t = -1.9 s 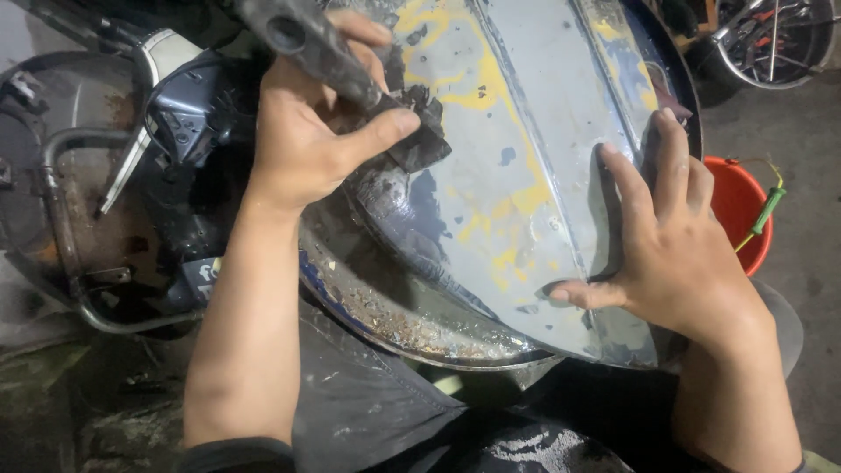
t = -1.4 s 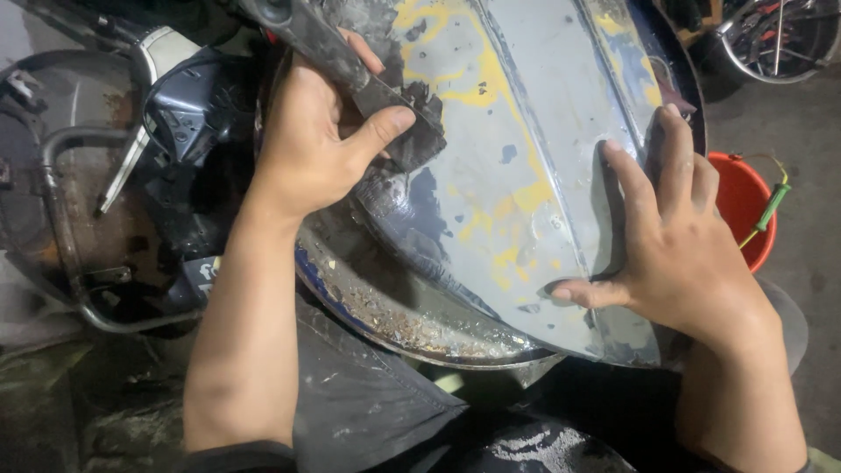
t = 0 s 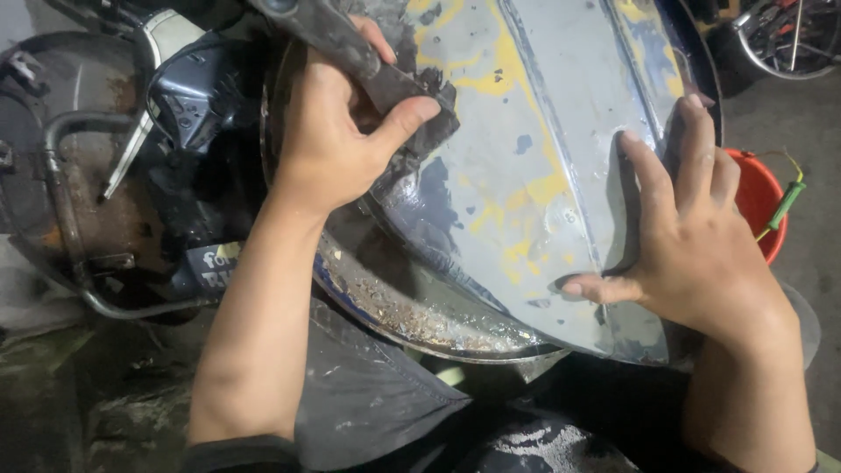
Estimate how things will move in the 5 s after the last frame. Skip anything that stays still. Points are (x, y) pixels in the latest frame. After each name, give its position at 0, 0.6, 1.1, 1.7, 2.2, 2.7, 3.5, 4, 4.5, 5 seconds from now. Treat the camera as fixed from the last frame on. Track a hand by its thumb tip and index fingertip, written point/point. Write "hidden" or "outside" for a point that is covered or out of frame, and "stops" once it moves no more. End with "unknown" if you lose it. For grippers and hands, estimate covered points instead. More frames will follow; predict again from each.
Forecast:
dark-handled metal paint scraper: (363, 63) (366, 59) (369, 64) (363, 67) (354, 90) (379, 76) stops
left hand: (427, 109)/(389, 57) (421, 100)/(391, 52) (425, 99)/(394, 54) (425, 85)/(401, 52) (455, 108)/(385, 83) (449, 50)/(413, 71) (430, 60)/(403, 75) (421, 49)/(402, 72) (421, 62)/(400, 72) (425, 70)/(401, 77)

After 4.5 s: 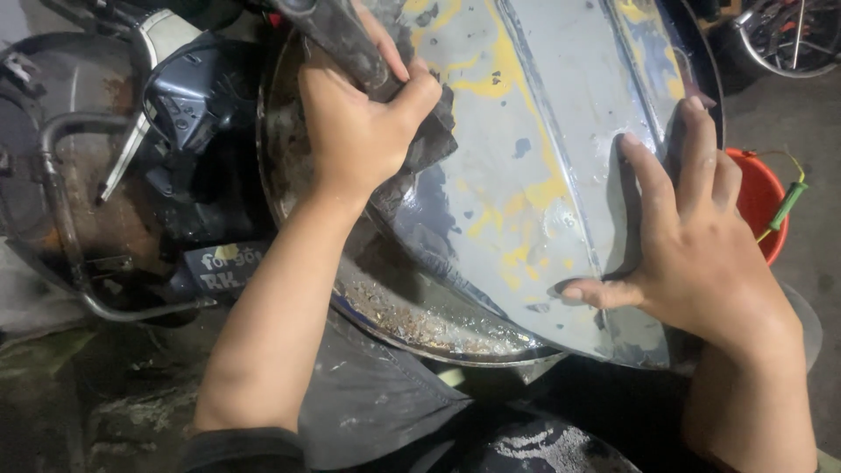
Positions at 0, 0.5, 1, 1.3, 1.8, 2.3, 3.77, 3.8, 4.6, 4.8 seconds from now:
dark-handled metal paint scraper: (373, 74) (376, 79) (372, 88) (377, 101) (387, 81) (427, 133) (414, 137) (421, 143) (361, 78) (360, 58)
left hand: (422, 66)/(400, 77) (426, 75)/(402, 82) (419, 94)/(392, 98) (428, 112)/(397, 122) (441, 83)/(416, 97) (465, 160)/(446, 157) (464, 172)/(434, 167) (462, 174)/(433, 170) (422, 57)/(387, 60) (427, 37)/(367, 25)

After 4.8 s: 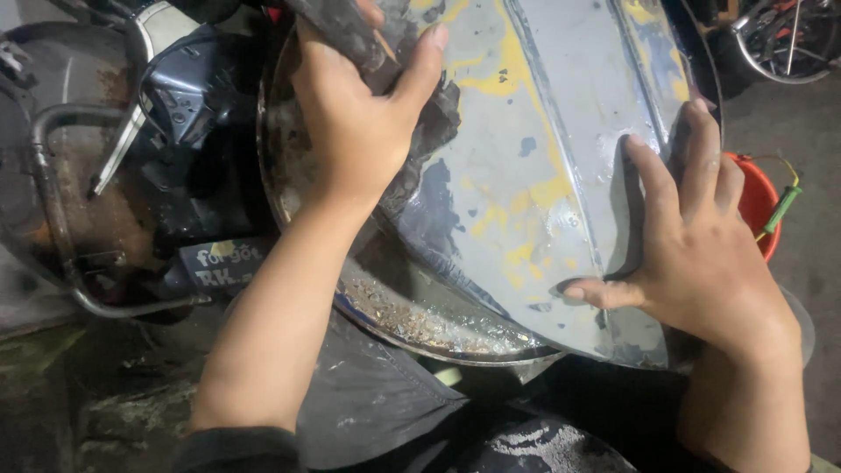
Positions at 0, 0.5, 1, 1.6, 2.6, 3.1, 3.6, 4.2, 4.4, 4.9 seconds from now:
dark-handled metal paint scraper: (371, 55) (393, 61) (405, 93) (387, 71) (397, 75) (366, 61) (378, 73) (394, 86) (373, 64) (396, 95)
left hand: (438, 36)/(379, 22) (435, 60)/(407, 35) (456, 96)/(426, 83) (442, 61)/(403, 54) (440, 74)/(424, 69) (422, 48)/(384, 39) (414, 68)/(388, 45) (436, 82)/(411, 70) (414, 58)/(383, 47) (437, 87)/(407, 68)

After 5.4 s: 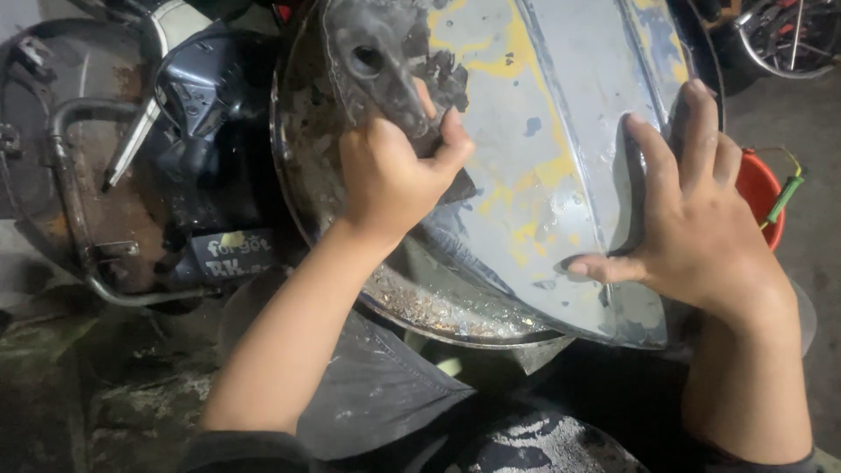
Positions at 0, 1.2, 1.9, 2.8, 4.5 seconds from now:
dark-handled metal paint scraper: (410, 121) (381, 60) (429, 14) (416, 8) (366, 30)
left hand: (449, 114)/(432, 101) (433, 49)/(408, 59) outside outside outside

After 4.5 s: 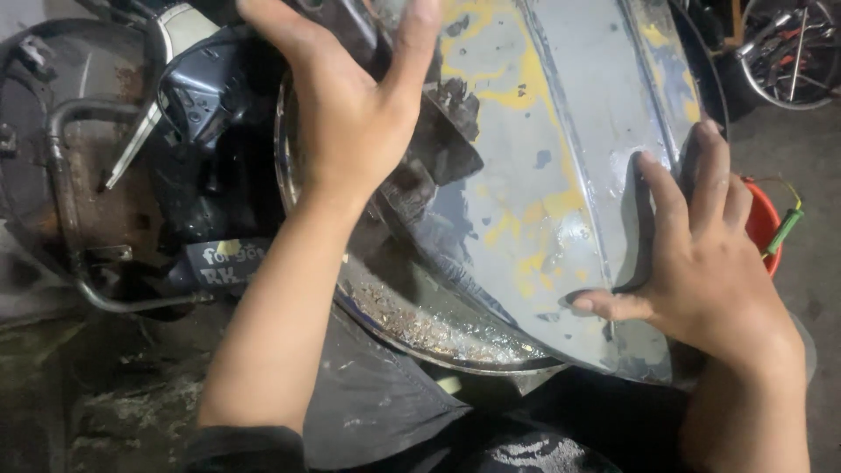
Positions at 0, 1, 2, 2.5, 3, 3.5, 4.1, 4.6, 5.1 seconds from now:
dark-handled metal paint scraper: (378, 63) (393, 70) (418, 81) (434, 87) (447, 63) (440, 62) (426, 75) (422, 100) (417, 89)
left hand: (427, 12)/outside (460, 77)/(400, 34) (494, 89)/(449, 65) (488, 56)/(449, 33) (479, 49)/(459, 36) (475, 54)/(454, 32) (457, 61)/(435, 54) (449, 87)/(426, 54) (456, 74)/(421, 50)
right hand: (570, 306)/(653, 157) (571, 307)/(656, 154) (570, 304)/(655, 154) (566, 302)/(657, 153) (560, 294)/(654, 151) (561, 293)/(653, 151) (561, 290)/(653, 152) stops

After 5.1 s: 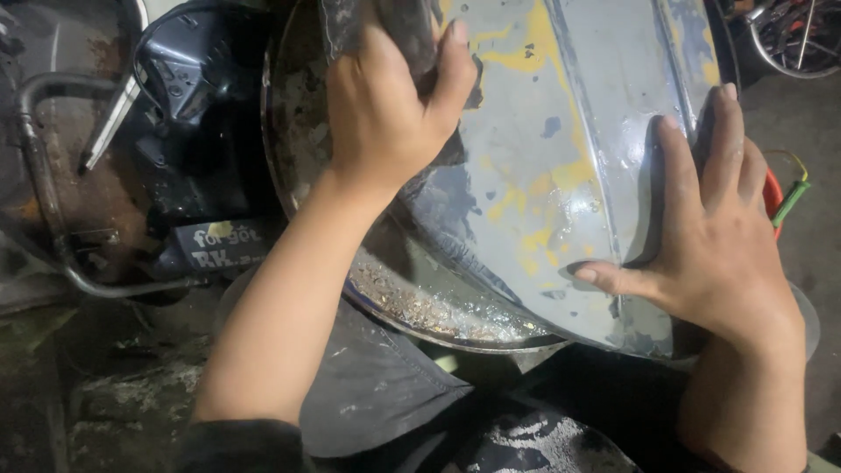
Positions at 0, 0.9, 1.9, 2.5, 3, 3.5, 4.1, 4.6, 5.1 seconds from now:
dark-handled metal paint scraper: (418, 53) (426, 75) (416, 54) (430, 38) (411, 59) (420, 59) (423, 42) (428, 67) (403, 45)
left hand: (461, 36)/(423, 8) (457, 60)/(416, 44) (449, 39)/(430, 35) (456, 18)/outside (438, 35)/(413, 21) (446, 51)/(418, 20) (449, 18)/(424, 13) (459, 44)/(432, 35) (436, 20)/(413, 9)

